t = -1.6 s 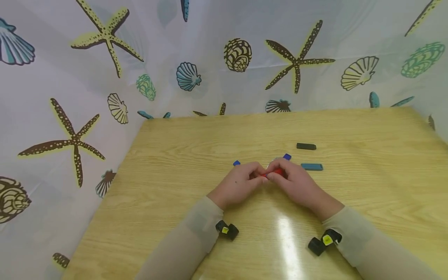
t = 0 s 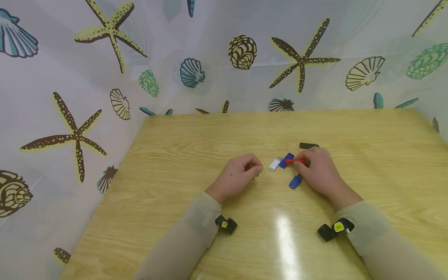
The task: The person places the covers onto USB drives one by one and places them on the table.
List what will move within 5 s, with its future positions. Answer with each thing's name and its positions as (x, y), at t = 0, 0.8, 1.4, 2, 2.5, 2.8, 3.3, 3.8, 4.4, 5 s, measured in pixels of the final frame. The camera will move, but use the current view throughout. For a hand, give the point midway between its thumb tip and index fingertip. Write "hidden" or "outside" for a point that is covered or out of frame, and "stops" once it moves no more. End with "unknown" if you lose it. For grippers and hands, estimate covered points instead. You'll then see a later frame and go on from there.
red USB drive: (295, 161) (297, 161) (300, 161) (298, 165) (305, 165) stops
white USB drive: (275, 164) (275, 164) (275, 164) (275, 164) (275, 164) (275, 164) (275, 164) (275, 164) (282, 170) (282, 172)
white USB cap: hidden hidden hidden hidden hidden (241, 172) (238, 171) (245, 168) (249, 169) (252, 168)
left hand: (261, 167) (259, 165) (257, 167) (250, 176) (244, 175) (244, 171) (243, 170) (252, 169) (254, 170) (257, 166)
right hand: (292, 161) (295, 159) (298, 154) (292, 159) (292, 159) (292, 159) (292, 158) (277, 162) (276, 170) (276, 169)

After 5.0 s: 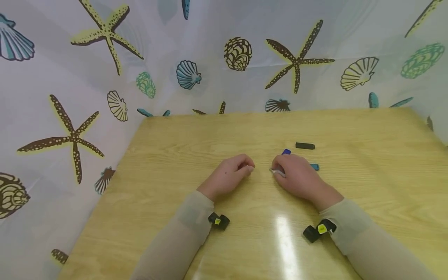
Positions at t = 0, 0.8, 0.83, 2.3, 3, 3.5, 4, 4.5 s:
white USB drive: (277, 172) (266, 175) (266, 175) (265, 174) (268, 178) hidden hidden hidden
white USB cap: (248, 168) (252, 167) (254, 168) (257, 173) (265, 178) hidden hidden hidden
left hand: (253, 166) (256, 166) (257, 167) (262, 175) (266, 178) (268, 179) (268, 184) (268, 179)
right hand: (272, 169) (262, 172) (262, 172) (262, 173) (261, 178) (265, 181) (266, 184) (262, 179)

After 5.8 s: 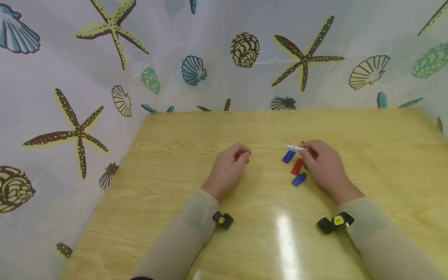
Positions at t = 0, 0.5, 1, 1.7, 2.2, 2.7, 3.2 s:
white USB drive: (299, 149) (308, 153) stops
white USB cap: (290, 147) (299, 154) stops
blue USB drive: (299, 180) (299, 180) (299, 180) (299, 179) (302, 181) (284, 177) (281, 182)
blue USB cap: (241, 160) (241, 160) (239, 163) (240, 161) (241, 160) (262, 173) (269, 179)
left hand: (250, 153) (240, 151) (244, 163) (238, 156) (247, 160) (268, 172) (274, 179)
right hand: (296, 149) (309, 150) (298, 158) (287, 177) (296, 178) (280, 175) (278, 179)

